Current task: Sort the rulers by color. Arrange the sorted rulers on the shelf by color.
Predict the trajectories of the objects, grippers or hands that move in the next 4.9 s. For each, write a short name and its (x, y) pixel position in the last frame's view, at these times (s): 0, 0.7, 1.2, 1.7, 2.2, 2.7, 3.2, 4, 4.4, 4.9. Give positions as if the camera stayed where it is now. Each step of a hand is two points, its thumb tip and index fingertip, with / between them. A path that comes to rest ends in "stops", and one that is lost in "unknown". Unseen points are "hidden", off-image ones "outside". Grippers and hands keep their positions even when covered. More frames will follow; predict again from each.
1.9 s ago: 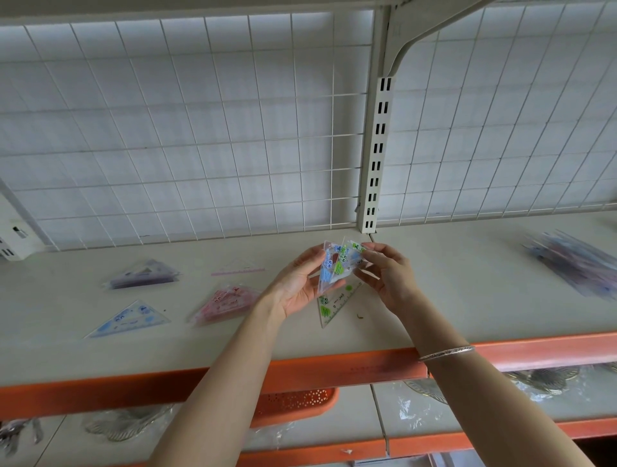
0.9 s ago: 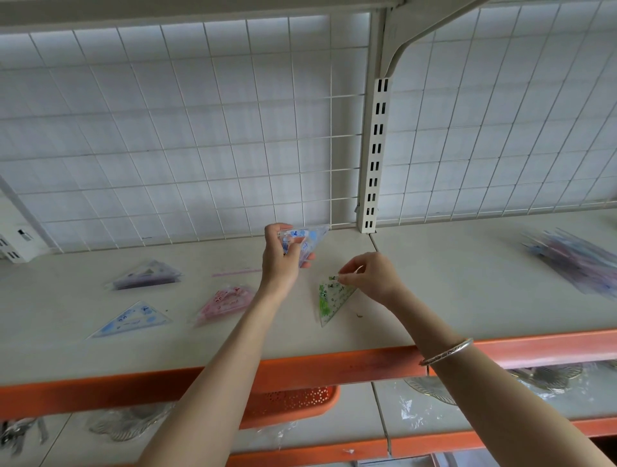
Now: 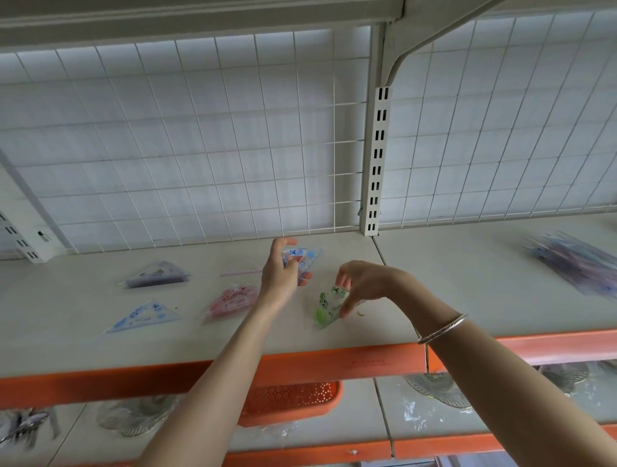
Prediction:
green patterned triangle ruler: (332, 302) (325, 283) (320, 284) (311, 281) (321, 289) (340, 284) stops
blue patterned triangle ruler: (301, 260) (312, 267) (267, 237) (253, 241) (264, 245) (224, 257) (150, 282) (150, 297) (146, 307) (148, 314)
left hand: (290, 258)/(296, 242) (294, 273)/(315, 259) (250, 246)/(257, 219) (238, 242)/(244, 218) (253, 241)/(252, 221) (215, 252)/(216, 230) (144, 304)/(147, 254) (139, 314)/(151, 274) (136, 322)/(150, 284) (132, 333)/(139, 306)
right hand: (341, 315)/(336, 287) (340, 282)/(331, 277) (330, 269)/(324, 263) (324, 268)/(323, 264) (326, 273)/(326, 267) (234, 266)/(232, 246) (158, 286)/(170, 272) (159, 301)/(172, 286) (155, 308)/(169, 295) (157, 322)/(171, 309)

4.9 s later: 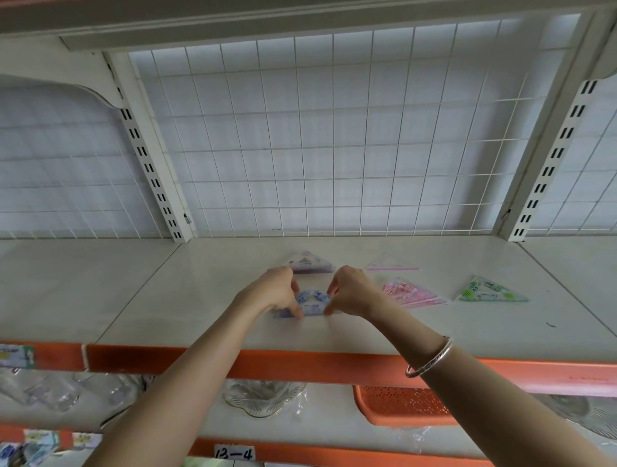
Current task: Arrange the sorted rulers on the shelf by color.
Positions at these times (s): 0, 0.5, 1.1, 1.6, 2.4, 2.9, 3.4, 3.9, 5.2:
blue patterned triangle ruler: (311, 301) (310, 302) (308, 305) (307, 293) (302, 289) (307, 287) (304, 287) (303, 293) (295, 300)
left hand: (302, 319)/(296, 293) (302, 318)/(291, 297) (299, 323)/(289, 307) (296, 316)/(296, 300) (296, 287)/(288, 296) (293, 283)/(293, 276) (297, 301)/(288, 301) (286, 297)/(287, 294) (272, 305)/(271, 299)
right hand: (325, 311)/(331, 299) (322, 318)/(337, 304) (321, 311)/(326, 305) (317, 305)/(311, 301) (315, 289)/(309, 291) (315, 289)/(314, 285) (317, 347)/(314, 327) (323, 294)/(321, 292) (319, 296)/(317, 296)

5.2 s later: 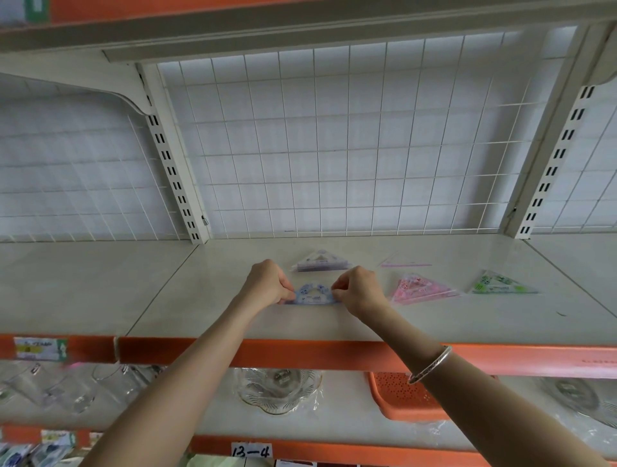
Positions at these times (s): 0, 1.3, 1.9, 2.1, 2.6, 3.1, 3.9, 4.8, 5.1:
stack of purple triangle rulers: (322, 262) (321, 261) (320, 255) (320, 255) (318, 258) (318, 259) (321, 262) (346, 238) (347, 238)
left hand: (293, 300)/(291, 294) (303, 268)/(294, 254) (310, 274)/(302, 263) (311, 276)/(302, 267) (311, 276)/(303, 258) (312, 277)/(304, 261) (313, 276)/(311, 261) (326, 273)/(318, 254) (324, 274)/(317, 256)
right hand: (338, 290)/(336, 291) (337, 267)/(341, 252) (324, 269)/(337, 261) (326, 269)/(339, 257) (320, 270)/(330, 258) (319, 273)/(325, 262) (324, 269)/(322, 254) (360, 238)/(355, 237) (362, 240)/(358, 237)

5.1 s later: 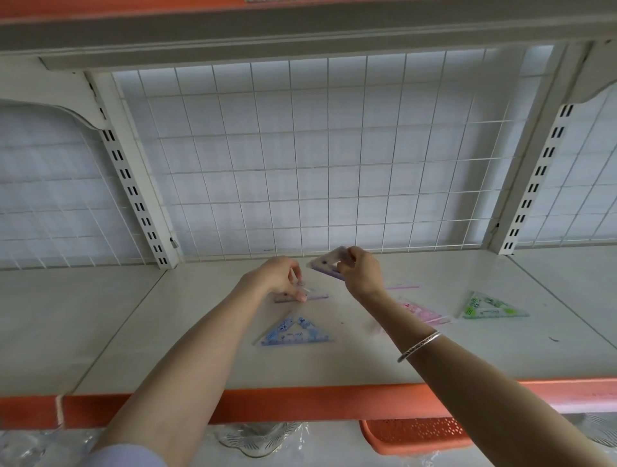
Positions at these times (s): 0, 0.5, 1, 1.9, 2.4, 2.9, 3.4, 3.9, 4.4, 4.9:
stack of purple triangle rulers: (330, 263) (319, 279) (304, 282) (305, 281) (306, 282) (304, 283) (304, 283) (299, 280) (300, 285) (300, 285)
left hand: (306, 301)/(299, 281) (290, 274)/(296, 263) (304, 287)/(304, 283) (297, 285)/(297, 256) (296, 285)/(308, 260) (288, 290)/(288, 281) (285, 283)/(286, 287) (281, 288)/(277, 285) (281, 286)/(279, 280) (282, 303)/(281, 270)
right hand: (346, 263)/(341, 259) (333, 275)/(326, 276) (311, 278)/(316, 273) (314, 290)/(319, 262) (324, 281)/(320, 281) (325, 282)/(325, 286) (336, 284)/(328, 282) (319, 282)/(320, 276) (323, 280)/(324, 283) (320, 294)/(318, 266)

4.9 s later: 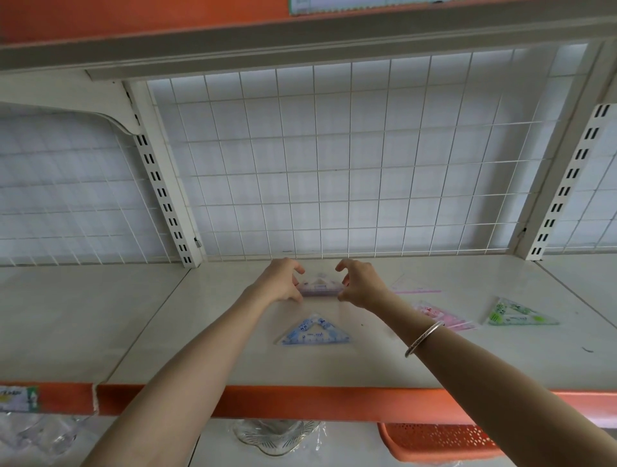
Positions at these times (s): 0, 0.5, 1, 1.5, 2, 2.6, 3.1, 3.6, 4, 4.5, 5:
stack of pink triangle rulers: (443, 317) (443, 317) (443, 317) (443, 317) (443, 317) (443, 317) (443, 317) (443, 317) (431, 322) (437, 312) (433, 305)
left hand: (302, 303)/(301, 271) (300, 296)/(299, 269) (301, 352)/(301, 319) (292, 341)/(289, 319) (294, 332)/(292, 314) (294, 331)/(293, 312) (301, 333)/(296, 301) (407, 316)/(387, 290) (427, 333)/(400, 301) (420, 321)/(404, 298) (418, 314)/(413, 284)
right hand: (340, 296)/(338, 268) (343, 290)/(342, 270) (339, 339)/(338, 315) (346, 337)/(344, 321) (348, 333)/(350, 319) (349, 330)/(350, 318) (347, 327)/(351, 310) (430, 297)/(428, 286) (430, 321)/(438, 300) (439, 325)/(437, 309) (438, 317)/(418, 298)

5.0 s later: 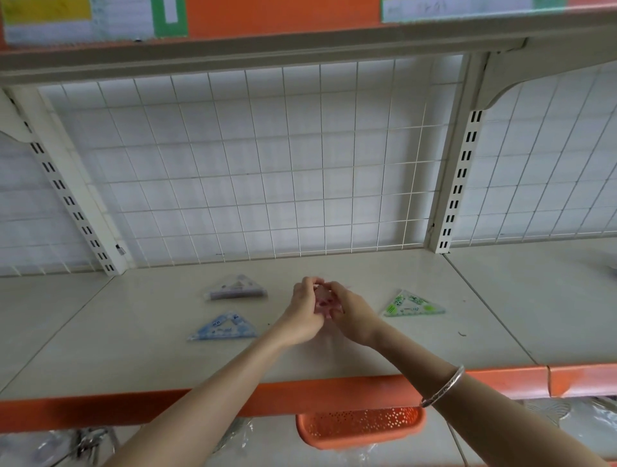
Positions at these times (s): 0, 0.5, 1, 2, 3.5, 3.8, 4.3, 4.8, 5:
stack of pink triangle rulers: (326, 301) (325, 304) (325, 305) (325, 305) (329, 305) (328, 308) (330, 312) stops
left hand: (320, 311)/(319, 281) (309, 308)/(317, 299) (308, 305)/(311, 297) (314, 293)/(307, 294) (309, 321)/(309, 303) (312, 320)/(307, 307) (306, 318)/(307, 307) (303, 318)/(310, 293) (303, 319)/(309, 294)
right hand: (335, 312)/(321, 295) (334, 303)/(331, 308) (330, 302)/(331, 302) (330, 299)/(329, 299) (349, 309)/(351, 304) (341, 307)/(342, 301) (348, 315)/(342, 298) (350, 318)/(343, 295) (350, 320)/(343, 297)

